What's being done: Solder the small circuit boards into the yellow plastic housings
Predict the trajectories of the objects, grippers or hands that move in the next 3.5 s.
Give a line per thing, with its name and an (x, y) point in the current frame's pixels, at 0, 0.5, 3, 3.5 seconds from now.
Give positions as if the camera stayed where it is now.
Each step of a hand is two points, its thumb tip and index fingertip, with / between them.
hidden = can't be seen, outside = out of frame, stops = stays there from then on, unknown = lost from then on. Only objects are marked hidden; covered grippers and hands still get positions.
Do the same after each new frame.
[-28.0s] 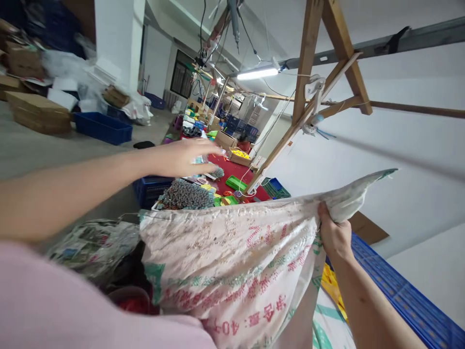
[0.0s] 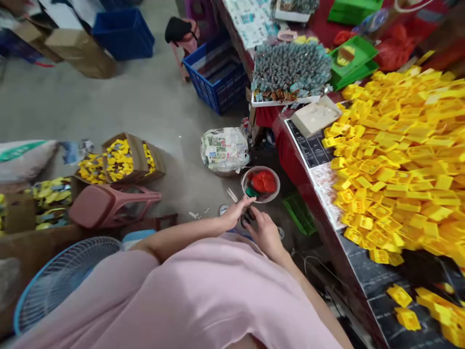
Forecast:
black-handled scissors: (248, 214) (242, 197) (245, 145) (245, 129)
right hand: (247, 225)/(248, 209) (239, 191)/(240, 191) (243, 137)/(241, 145) (243, 126)/(242, 131)

